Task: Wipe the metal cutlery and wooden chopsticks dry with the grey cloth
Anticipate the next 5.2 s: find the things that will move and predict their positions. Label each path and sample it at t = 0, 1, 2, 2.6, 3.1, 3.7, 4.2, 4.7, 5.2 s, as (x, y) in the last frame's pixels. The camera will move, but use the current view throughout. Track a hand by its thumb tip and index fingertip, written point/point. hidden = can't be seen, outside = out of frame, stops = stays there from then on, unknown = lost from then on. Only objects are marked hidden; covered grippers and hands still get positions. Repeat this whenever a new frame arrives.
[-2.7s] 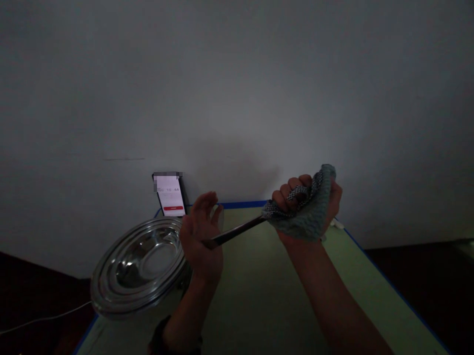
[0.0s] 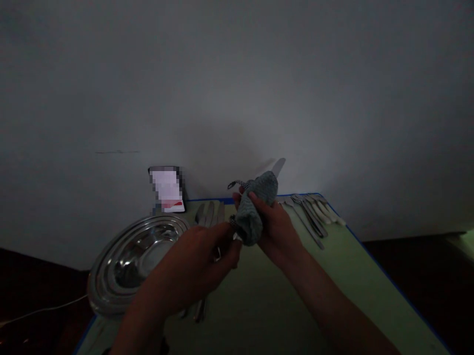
grey cloth: (253, 205) (256, 194) (261, 201) (272, 221) (248, 209) (250, 204) (265, 200) (281, 194) (248, 210)
metal table knife: (252, 205) (261, 194) (267, 202) (264, 213) (246, 212) (256, 207) (260, 216) (265, 224) (240, 223)
left hand: (239, 245)/(238, 253) (240, 217)/(234, 233) (244, 236)/(239, 244) (250, 249)/(243, 262) (241, 238)/(235, 251) (256, 240)/(241, 241) (248, 244)/(239, 259) (244, 259)/(234, 274) (238, 237)/(230, 255)
right hand: (251, 193)/(248, 189) (263, 185)/(260, 176) (281, 178)/(274, 181) (281, 183)/(276, 198) (255, 195)/(246, 189) (266, 188)/(260, 186) (284, 180)/(271, 178) (298, 179)/(284, 174) (265, 190)/(254, 191)

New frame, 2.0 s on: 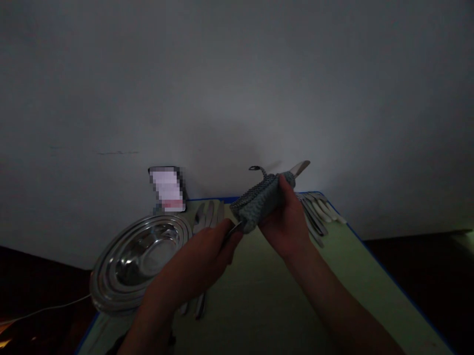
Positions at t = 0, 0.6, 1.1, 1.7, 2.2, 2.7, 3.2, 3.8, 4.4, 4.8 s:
grey cloth: (259, 199) (270, 219) (246, 207) (249, 203) (264, 199) (280, 193) (247, 209) (283, 192) (242, 269) (225, 233)
metal table knife: (265, 200) (263, 211) (244, 210) (255, 206) (258, 215) (263, 223) (239, 222) (223, 212) (254, 208) (273, 227)
left hand: (242, 235)/(237, 242) (248, 247)/(242, 260) (239, 236)/(234, 249) (254, 238)/(240, 240) (246, 242)/(238, 257) (242, 257)/(233, 272) (237, 235)/(229, 254) (195, 235)/(191, 252) (249, 228)/(245, 238) (270, 253)/(262, 255)
right hand: (279, 177)/(272, 179) (280, 181)/(274, 196) (253, 194)/(245, 188) (264, 187)/(258, 185) (282, 179)/(270, 177) (297, 177)/(283, 173) (264, 189)/(253, 190) (294, 179)/(281, 179) (260, 201)/(251, 200) (271, 227)/(269, 228)

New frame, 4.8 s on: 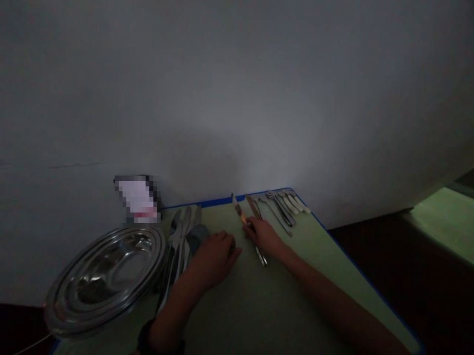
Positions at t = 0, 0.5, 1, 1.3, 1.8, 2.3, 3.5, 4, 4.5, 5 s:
grey cloth: (197, 238) (212, 221) (212, 221) (212, 221) (212, 221) (209, 225) (219, 214) (218, 214) (223, 207) (221, 205)
metal table knife: (247, 226) (254, 230) (259, 224) stops
metal table knife: (196, 223) (196, 223) (196, 223) (196, 223) (196, 223) (196, 239) (207, 239) (204, 238) (192, 232) (194, 227)
left hand: (240, 250)/(235, 254) (248, 240)/(241, 234) (258, 227)/(251, 213) (261, 224)/(253, 210) (252, 237)/(249, 219) (202, 259)/(201, 249) (205, 256)/(207, 254) (200, 255)/(203, 254) (184, 252)/(187, 254) (191, 242)/(193, 244)
right hand: (244, 226)/(243, 227) (259, 222)/(254, 215) (270, 228)/(264, 223) (270, 228)/(264, 223) (269, 228)/(265, 222) (214, 235)/(210, 221) (218, 223)/(222, 211) (228, 216)/(226, 217) (236, 207)/(230, 205) (227, 203)/(228, 197)

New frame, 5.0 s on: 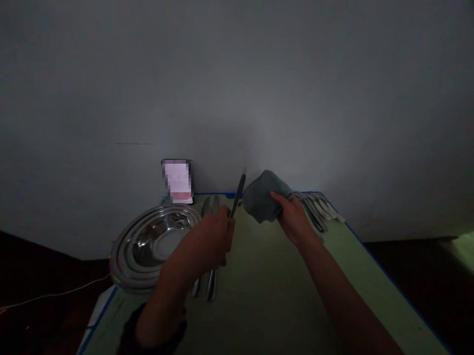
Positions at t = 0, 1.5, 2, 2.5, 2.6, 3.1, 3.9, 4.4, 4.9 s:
grey cloth: (264, 195) hidden (249, 190) (249, 201) (254, 199) (272, 192) (264, 192) (250, 196) (247, 195)
metal table knife: (233, 212) (250, 203) (229, 190) (242, 210) (244, 211) (258, 215) (255, 214) (251, 213) (247, 196)
left hand: (234, 225)/(232, 228) (238, 216)/(231, 228) (219, 204)/(216, 217) (238, 225)/(233, 237) (238, 230)/(233, 239) (242, 263)/(246, 264) (232, 254)/(219, 277) (246, 242)/(232, 259) (236, 217)/(232, 231)

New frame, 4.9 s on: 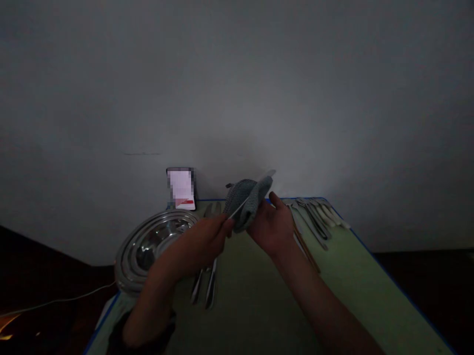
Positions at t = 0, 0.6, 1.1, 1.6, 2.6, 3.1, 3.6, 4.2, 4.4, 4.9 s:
grey cloth: (245, 201) (276, 190) (241, 206) (259, 195) (239, 209) (252, 205) (263, 200) (269, 192) (259, 193) (253, 196)
metal table knife: (245, 202) (257, 217) (243, 211) (253, 217) (243, 214) (259, 214) (261, 230) (253, 220) (246, 218) (247, 216)
left hand: (232, 223)/(229, 237) (238, 240)/(231, 259) (233, 236)/(229, 250) (242, 236)/(235, 251) (238, 239)/(236, 246) (239, 241)/(232, 256) (245, 328)/(243, 325) (229, 256)/(217, 269) (230, 251)/(218, 261) (237, 248)/(222, 264)
right hand: (266, 191)/(253, 183) (289, 181)/(281, 175) (256, 193)/(248, 193) (274, 186)/(264, 182) (253, 196)/(245, 196) unknown

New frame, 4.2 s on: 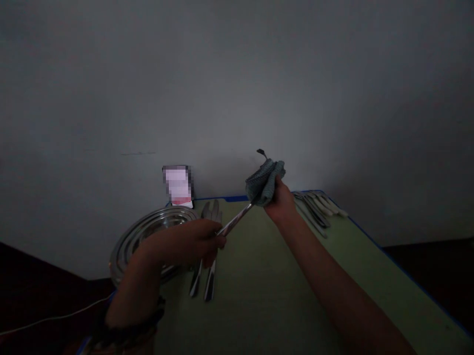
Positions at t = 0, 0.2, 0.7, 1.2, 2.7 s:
grey cloth: (264, 182) (255, 184) (249, 187) (248, 184) (255, 187)
metal table knife: (250, 206) (243, 205) (243, 203) (242, 200) (244, 207)
left hand: (227, 242)/(216, 257) (228, 237)/(216, 249) (235, 233)/(221, 251) (232, 229)/(220, 242) (229, 238)/(219, 249)
right hand: (275, 173)/(268, 169) (266, 175)/(259, 172) (261, 175)/(254, 172) (260, 174)/(254, 171) (271, 174)/(258, 174)

